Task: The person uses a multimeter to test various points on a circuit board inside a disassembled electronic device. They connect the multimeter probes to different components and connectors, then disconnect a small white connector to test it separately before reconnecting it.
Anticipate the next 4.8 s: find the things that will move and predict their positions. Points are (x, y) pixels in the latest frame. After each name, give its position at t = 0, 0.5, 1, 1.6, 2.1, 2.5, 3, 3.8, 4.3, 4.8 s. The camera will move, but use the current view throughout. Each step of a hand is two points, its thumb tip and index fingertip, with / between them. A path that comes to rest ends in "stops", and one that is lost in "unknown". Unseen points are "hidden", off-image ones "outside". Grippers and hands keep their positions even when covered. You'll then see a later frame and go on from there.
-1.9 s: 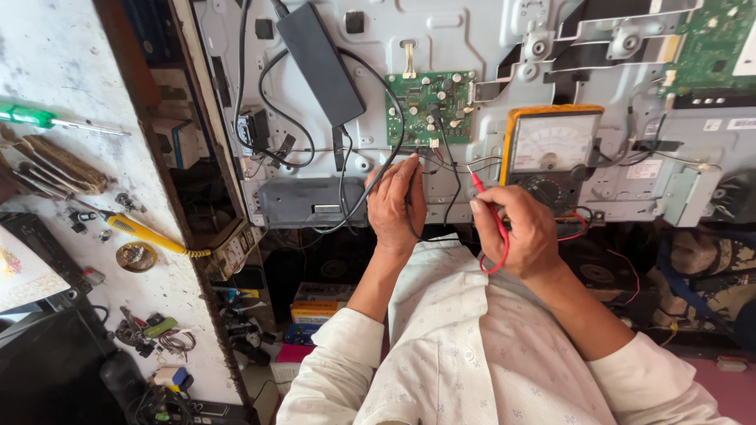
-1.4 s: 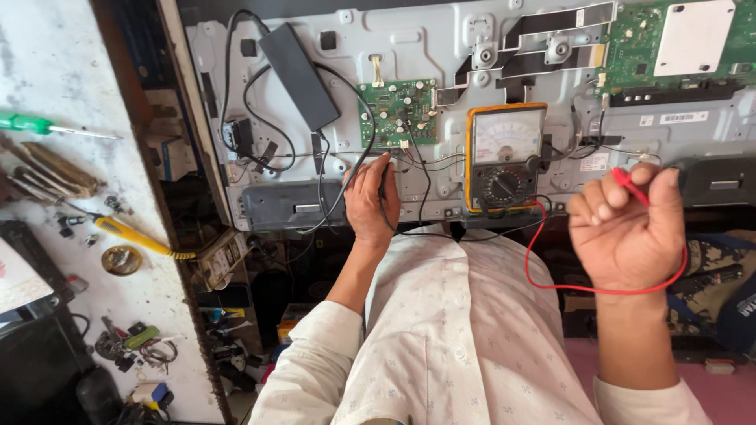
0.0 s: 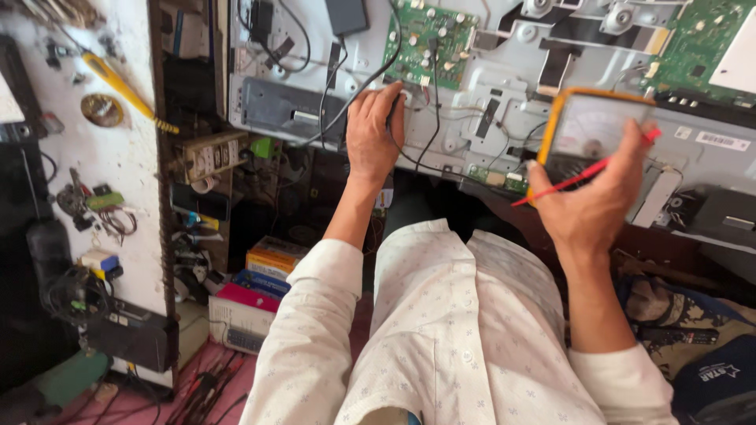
yellow analog multimeter: (594, 144) (604, 125) (603, 114) (597, 119) stops
red test probe: (605, 164) (630, 135) (631, 127) (490, 116) (466, 44) (464, 32) (465, 26) (460, 21) (474, 23) (477, 24)
black test probe: (392, 113) (394, 97) (388, 90) (389, 87) (389, 79) (388, 76) (388, 73) (391, 68) (393, 77) (395, 78)
left hand: (407, 86)/(404, 67) (405, 78)/(404, 58) (399, 72)/(398, 52) (401, 71)/(400, 51) (400, 63)/(399, 41) (399, 59)/(399, 36) (398, 59)/(398, 37) (402, 54)/(403, 29) (405, 64)/(408, 46) (407, 64)/(410, 45)
right hand: (537, 168)/(631, 123) (548, 141)/(642, 106) (572, 122)/(640, 91) (480, 108)/(480, 95) (455, 28)/(464, 23) (456, 16)/(465, 18) (451, 5)/(459, 5) outside outside outside/(472, 0)

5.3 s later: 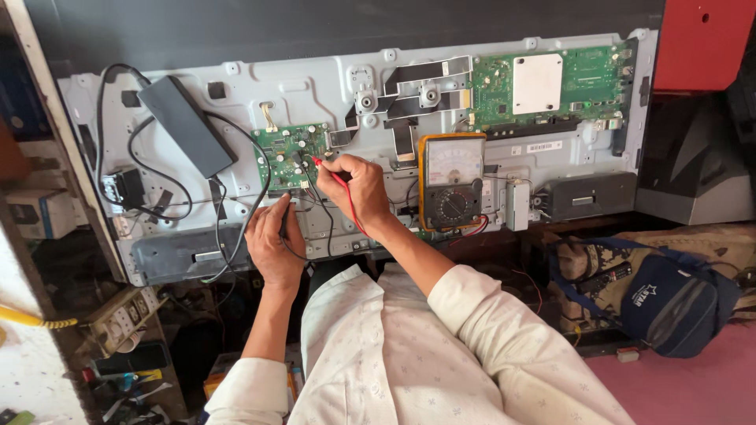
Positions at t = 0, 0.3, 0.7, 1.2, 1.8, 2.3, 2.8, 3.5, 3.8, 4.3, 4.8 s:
red test probe: (331, 172) (332, 178) (325, 179) (321, 174) (317, 172) (315, 168) (317, 165) (322, 149) (320, 150) (319, 140) (317, 141)
black test probe: (285, 220) (285, 224) (282, 223) (278, 220) (278, 216) (278, 215) (277, 212) (276, 209) stops
left hand: (291, 204)/(287, 190) (292, 207)/(288, 193) (290, 199)/(283, 186) (286, 198)/(279, 183) (283, 196)/(276, 184) stops
right hand: (309, 160)/(322, 165) (309, 163)/(320, 168) (302, 161)/(311, 164) (302, 163)/(312, 165) (295, 159)/(305, 159) (297, 155)/(306, 156) (300, 151)/(306, 150) (308, 136)/(316, 131) (306, 134)/(313, 135) (305, 126)/(312, 124) (302, 127)/(309, 125)

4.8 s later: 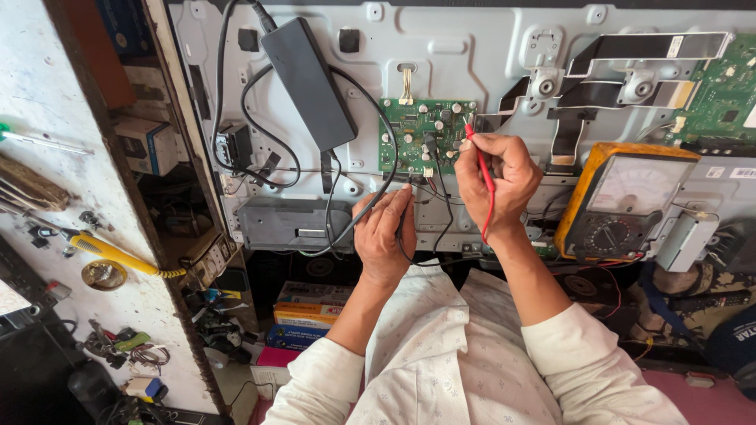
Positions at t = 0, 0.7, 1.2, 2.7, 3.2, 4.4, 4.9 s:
red test probe: (480, 156) (473, 151) (477, 173) (483, 168) (478, 159) (477, 156) (480, 168)
right hand: (464, 132)/(475, 133) (458, 133)/(465, 128) (465, 151)/(476, 152) (469, 143)/(479, 147) (464, 133)/(476, 137) (461, 128)/(472, 134) (469, 142)/(481, 147)

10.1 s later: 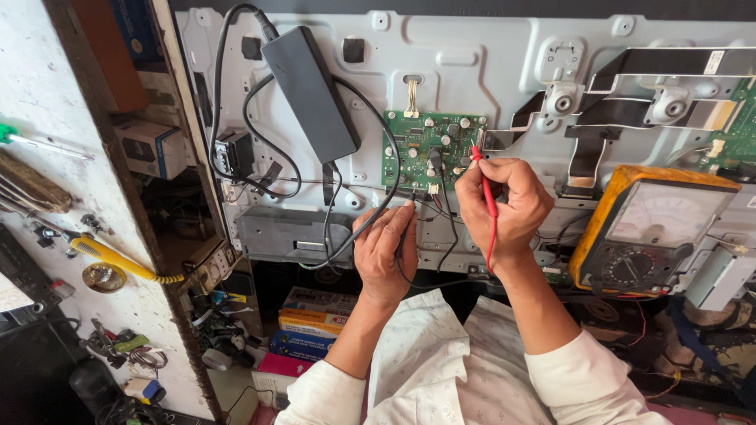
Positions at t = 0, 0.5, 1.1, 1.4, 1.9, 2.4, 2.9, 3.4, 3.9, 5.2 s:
right hand: (471, 162)/(488, 168) (471, 159)/(487, 164) (469, 157)/(485, 162) (467, 157)/(483, 164) (472, 156)/(489, 163) (470, 160)/(486, 165) (465, 162)/(480, 166) (460, 160)/(476, 160) (461, 157)/(474, 162) (467, 155)/(483, 160)

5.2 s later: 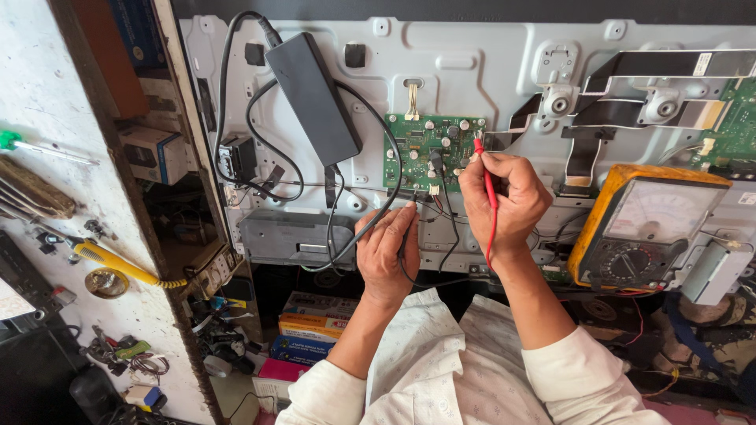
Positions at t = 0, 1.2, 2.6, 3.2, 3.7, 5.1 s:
red test probe: (487, 174) (522, 161) (520, 108) (528, 177) (537, 290) (531, 309)
black test probe: (405, 236) (405, 237) (400, 241) (396, 246) (488, 303) (511, 308)
left hand: (413, 218)/(411, 206) (413, 218)/(412, 204) (412, 221)/(409, 205) (409, 223)/(406, 208) (478, 298)/(488, 271) (417, 235)/(437, 210)
right hand: (470, 157)/(486, 161) (503, 155)/(514, 139) (507, 102)/(505, 114) (504, 169)/(509, 161) (538, 292)/(529, 255) (482, 177)/(486, 161)

